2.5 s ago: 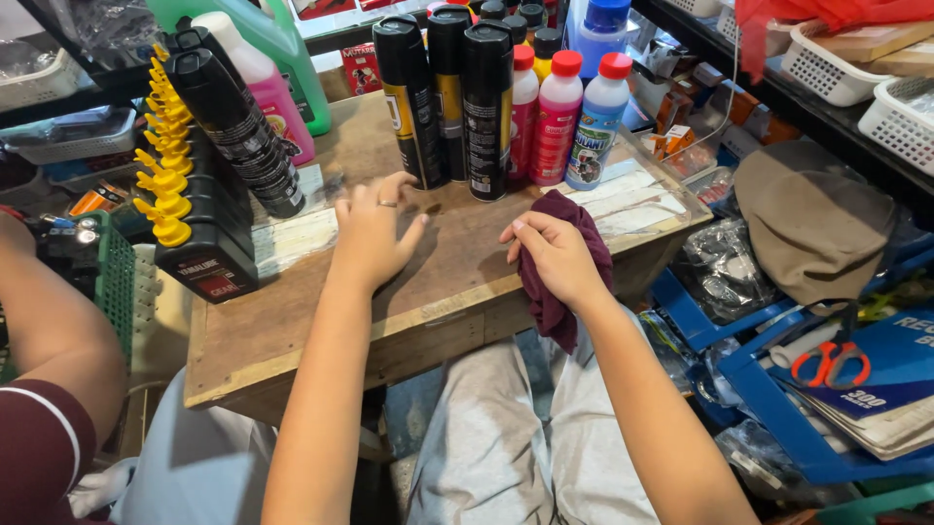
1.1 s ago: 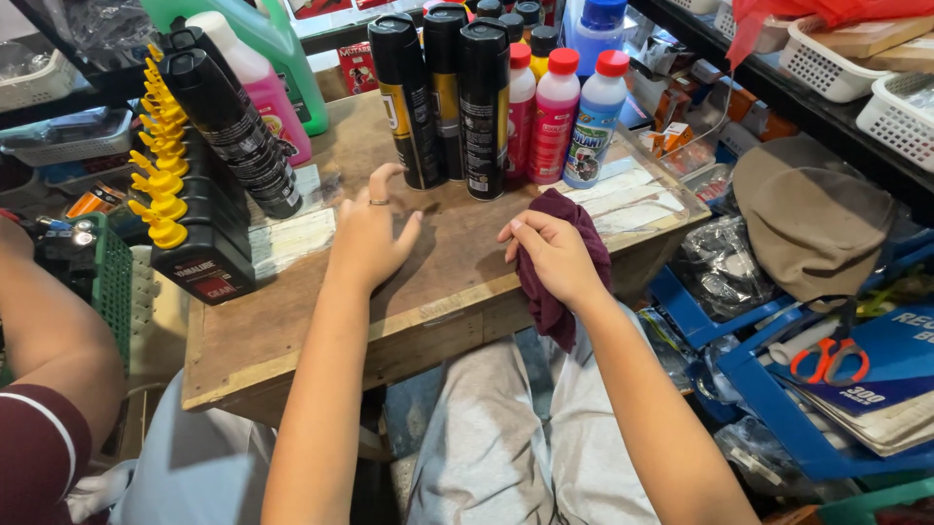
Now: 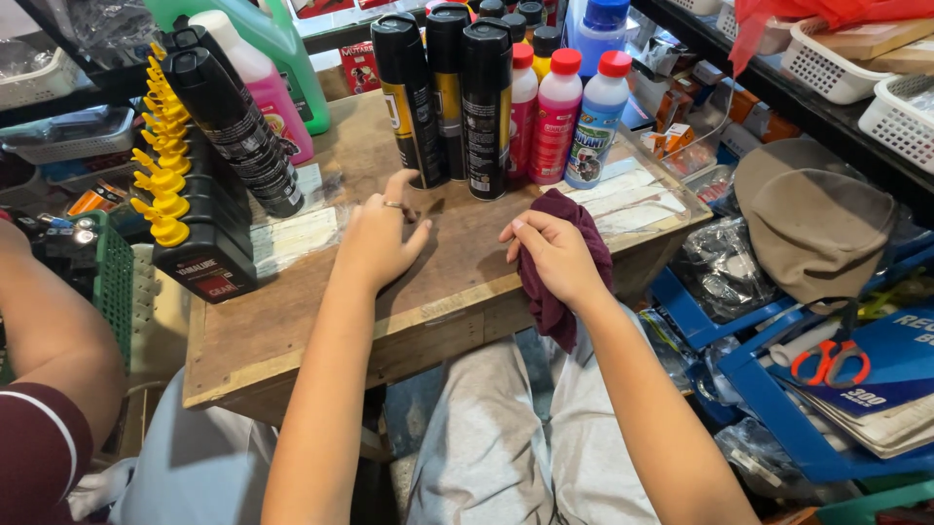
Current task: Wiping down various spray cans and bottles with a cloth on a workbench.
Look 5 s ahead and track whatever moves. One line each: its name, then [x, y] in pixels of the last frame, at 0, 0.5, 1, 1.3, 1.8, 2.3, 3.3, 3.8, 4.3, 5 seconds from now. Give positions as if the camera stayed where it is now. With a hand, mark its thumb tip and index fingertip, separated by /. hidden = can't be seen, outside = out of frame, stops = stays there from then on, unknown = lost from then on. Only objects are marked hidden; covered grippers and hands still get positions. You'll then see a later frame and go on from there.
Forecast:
left hand: [424, 230]/[412, 175] [425, 231]/[419, 221] [421, 230]/[412, 187] [419, 227]/[411, 182] [422, 228]/[417, 221] [423, 232]/[419, 192] [418, 224]/[405, 172] [421, 226]/[415, 193] [419, 226]/[415, 209] [415, 224]/[411, 212]

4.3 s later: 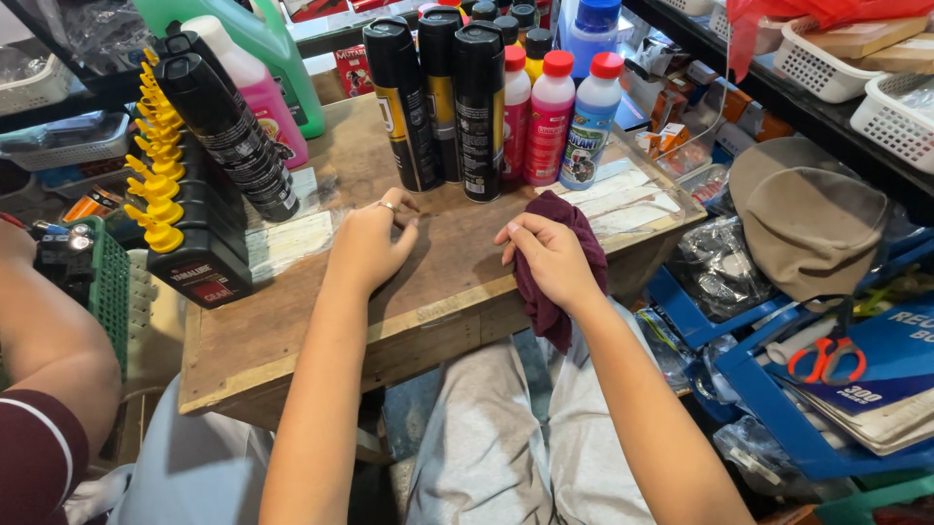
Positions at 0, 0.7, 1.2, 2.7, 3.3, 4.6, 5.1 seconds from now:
left hand: [415, 228]/[411, 211] [411, 225]/[407, 213] [410, 227]/[408, 215] [409, 226]/[406, 219] [407, 225]/[405, 220] [408, 226]/[401, 215] [402, 208]/[395, 206]

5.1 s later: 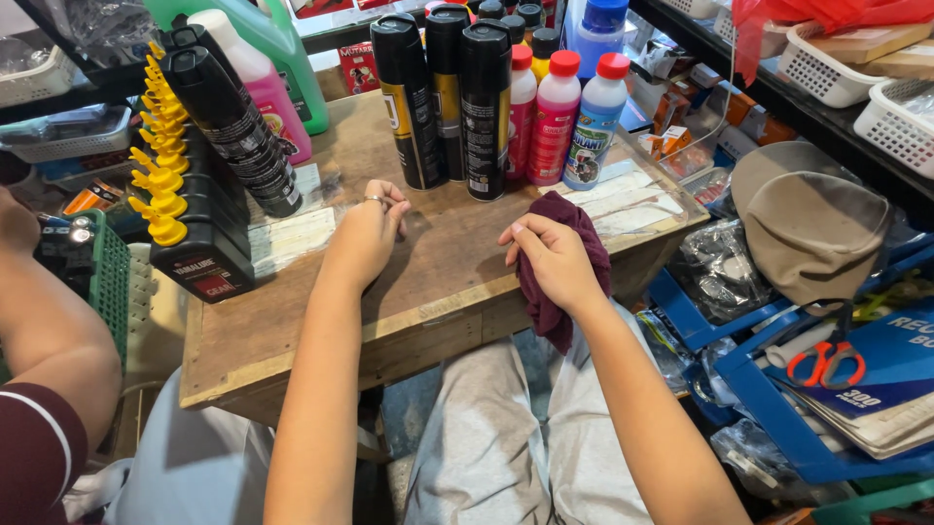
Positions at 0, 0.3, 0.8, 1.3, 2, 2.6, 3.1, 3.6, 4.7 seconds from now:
black and gold spray can: [485, 112] [485, 112] [485, 112] [487, 111] [516, 132] [542, 171] [556, 195] [562, 184] [563, 182]
maroon cloth: [563, 262] [563, 262] [563, 262] [563, 262] [581, 252] [643, 203] [608, 218] [591, 158] [596, 120]
left hand: [404, 206]/[397, 204] [405, 206]/[397, 207] [470, 188]/[448, 151] [513, 145]/[460, 109] [535, 165]/[484, 115] [570, 240]/[522, 186] [590, 242]/[537, 189] [595, 239]/[540, 197] [594, 246]/[543, 211]
right hand: [518, 229]/[500, 242] [517, 228]/[499, 242] [515, 230]/[500, 244] [515, 231]/[501, 250] [505, 256]/[539, 230] [735, 110]/[709, 135] [533, 134]/[562, 120] [569, 62]/[581, 99] [641, 59]/[644, 126]

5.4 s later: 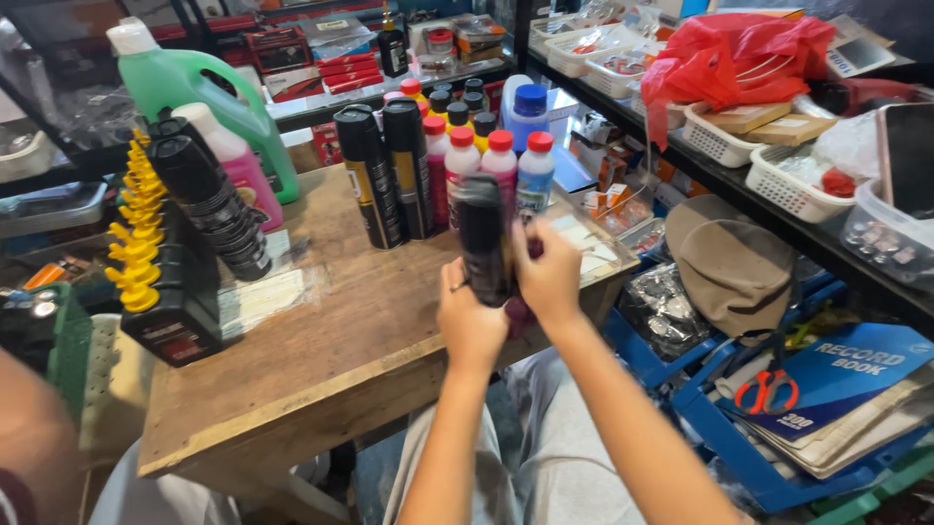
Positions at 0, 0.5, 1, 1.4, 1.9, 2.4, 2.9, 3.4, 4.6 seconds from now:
black and gold spray can: [483, 242] [500, 241] [518, 224] [488, 238] [487, 242] [479, 236] [482, 235] [485, 254] [485, 229]
maroon cloth: [525, 284] [532, 306] [522, 317] [521, 316] [523, 232] [532, 266] [552, 276] [553, 266] [517, 260]
left hand: [519, 293]/[476, 266] [528, 286]/[475, 227] [543, 202]/[527, 125] [531, 237]/[498, 199] [528, 251]/[487, 205] [518, 226]/[483, 189] [519, 224]/[486, 198] [508, 243]/[489, 224] [526, 228]/[486, 195]
right hand: [513, 224]/[523, 249] [535, 259]/[542, 276] [521, 270]/[525, 263] [515, 285]/[513, 270] [486, 205]/[477, 185] [502, 199]/[491, 194] [496, 193]/[496, 196] [409, 201]/[486, 169] [485, 189]/[527, 215]

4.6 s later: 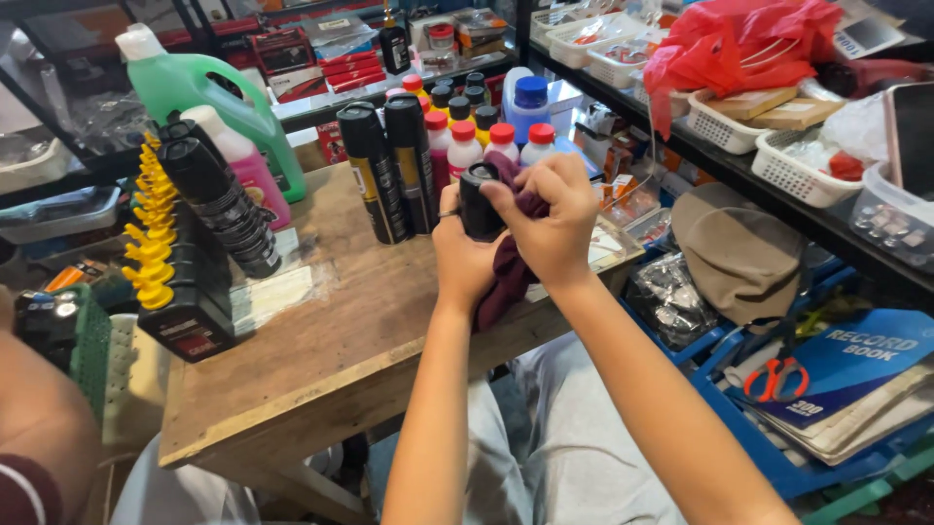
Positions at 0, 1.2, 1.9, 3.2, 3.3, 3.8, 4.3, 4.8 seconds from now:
maroon cloth: [514, 251] [539, 258] [504, 250] [514, 232] [513, 229] [502, 246] [504, 256] [523, 246]
left hand: [524, 219]/[483, 188] [518, 219]/[481, 193] [521, 230]/[485, 199] [516, 232]/[485, 182] [517, 235]/[488, 175] [505, 226]/[479, 204] [520, 227]/[470, 201] [518, 229]/[470, 202]
right hand: [481, 181]/[523, 205] [488, 215]/[480, 180] [440, 228]/[440, 155] [479, 148]/[486, 171] [482, 146]/[489, 170] [487, 147]/[503, 172] [484, 196]/[490, 178] [467, 189]/[457, 171]

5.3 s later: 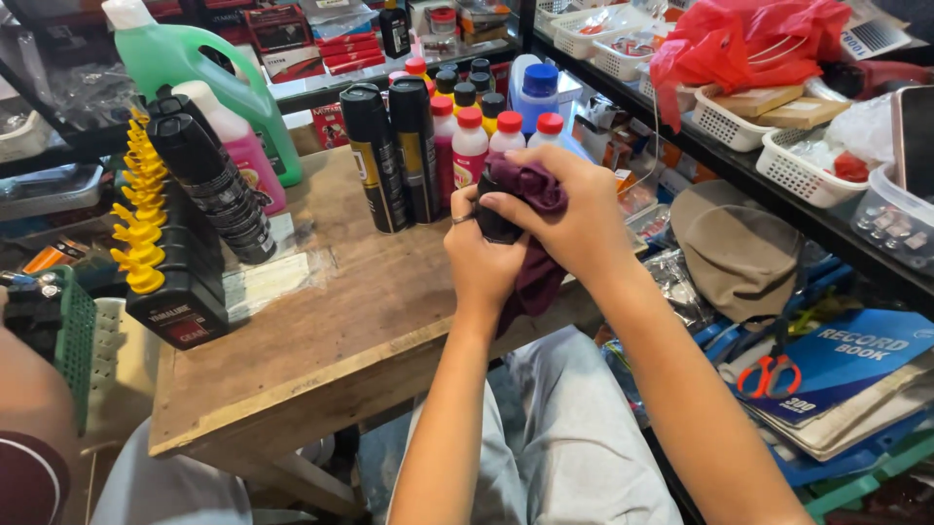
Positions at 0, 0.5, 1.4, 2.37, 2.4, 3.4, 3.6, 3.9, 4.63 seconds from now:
black and gold spray can: [498, 226] [498, 227] [505, 226] [501, 244] [501, 246] [497, 229] [501, 230] [503, 213] hidden
maroon cloth: [534, 233] [537, 247] [572, 221] [526, 235] [526, 235] [527, 241] [529, 242] [543, 238] [536, 269]
left hand: [534, 220]/[491, 188] [538, 217]/[493, 190] [537, 221]/[486, 201] [522, 234]/[486, 201] [524, 234]/[486, 200] [516, 209]/[477, 183] [520, 215]/[491, 186] [537, 209]/[492, 188] [548, 214]/[504, 191]
right hand: [486, 202]/[506, 159] [485, 198]/[511, 162] [571, 186]/[596, 177] [488, 233]/[498, 173] [486, 228]/[500, 173] [488, 198]/[482, 169] [492, 203]/[491, 192] [517, 197]/[521, 183] [470, 207]/[477, 159]

